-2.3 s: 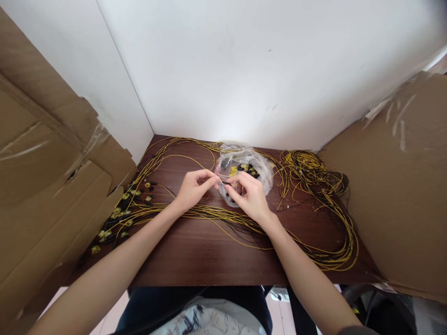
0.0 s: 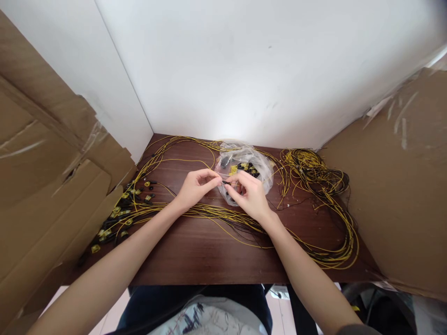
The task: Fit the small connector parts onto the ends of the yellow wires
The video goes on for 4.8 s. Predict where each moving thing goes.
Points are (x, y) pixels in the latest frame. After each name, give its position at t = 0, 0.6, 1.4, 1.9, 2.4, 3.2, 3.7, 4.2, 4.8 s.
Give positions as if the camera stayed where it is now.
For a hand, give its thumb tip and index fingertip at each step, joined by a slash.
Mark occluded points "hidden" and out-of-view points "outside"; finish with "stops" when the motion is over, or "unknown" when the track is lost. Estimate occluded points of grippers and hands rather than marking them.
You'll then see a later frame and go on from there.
thin yellow wire: (220, 177) (220, 176) (220, 174) (221, 174) (222, 177) (226, 182) stops
right hand: (228, 186)/(226, 184) (228, 186)/(227, 184) (229, 185)/(228, 183) (229, 185)/(228, 183) (230, 184)/(228, 182) (300, 170)/(299, 170) (308, 175)/(306, 168) (304, 173)/(304, 170) (298, 170)/(295, 169)

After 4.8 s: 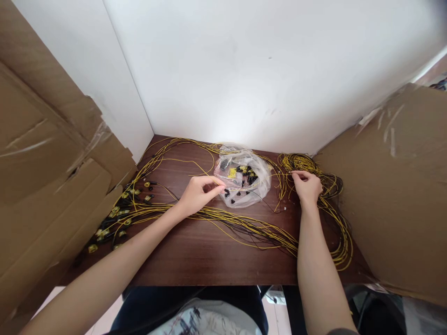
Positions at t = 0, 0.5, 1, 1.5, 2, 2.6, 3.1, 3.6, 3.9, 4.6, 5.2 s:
right hand: (295, 174)/(292, 173) (298, 178)/(299, 174) (304, 178)/(305, 174) (300, 178)/(306, 171) (300, 178)/(311, 172) (298, 174)/(317, 175) (299, 171)/(311, 172) (298, 174)/(308, 173) (297, 173)/(309, 173) (305, 175)/(309, 172) (312, 172)/(307, 170)

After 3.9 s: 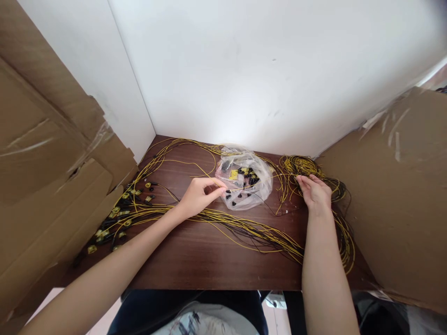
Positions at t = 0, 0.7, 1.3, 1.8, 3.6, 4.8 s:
thin yellow wire: (227, 187) (227, 187) (228, 187) (228, 187) (224, 180) (222, 178)
left hand: (226, 189)/(227, 192) (226, 189)/(227, 192) (226, 189)/(227, 193) (227, 190)/(227, 193) (223, 183)/(224, 186) (221, 178)/(224, 185)
right hand: (300, 176)/(312, 176) (308, 177)/(311, 174) (314, 175)/(310, 173) (312, 174)/(316, 176) (318, 167)/(305, 181) (265, 176)/(261, 168)

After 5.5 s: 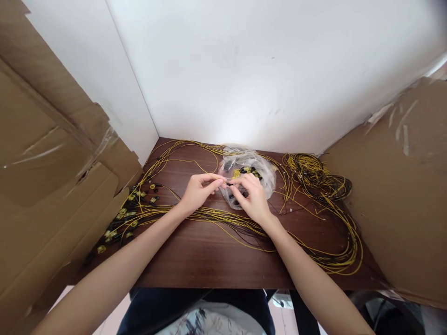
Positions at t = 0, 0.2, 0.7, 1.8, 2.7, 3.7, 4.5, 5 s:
right hand: (232, 188)/(228, 185) (234, 187)/(231, 186) (231, 190)/(227, 187) (234, 188)/(231, 191) stops

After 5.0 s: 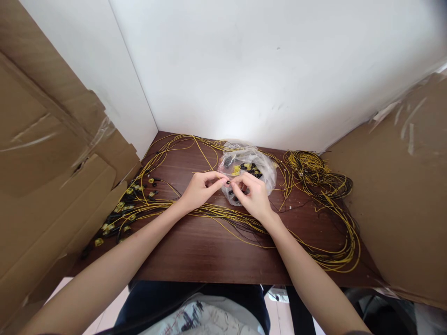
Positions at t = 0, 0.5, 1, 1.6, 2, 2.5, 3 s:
thin yellow wire: (228, 179) (228, 178) (227, 177) (227, 176) (224, 177) (221, 173) (220, 173)
left hand: (226, 181)/(230, 182) (226, 180)/(230, 181) (225, 181)/(229, 182) (223, 181)/(225, 178) (225, 183)/(222, 182) (219, 169)/(223, 174) (221, 176)/(221, 175)
right hand: (234, 184)/(231, 187) (233, 184)/(231, 187) (232, 184)/(230, 187) (230, 184)/(228, 185) (227, 184)/(226, 180) (223, 176)/(221, 176) (222, 180)/(220, 177)

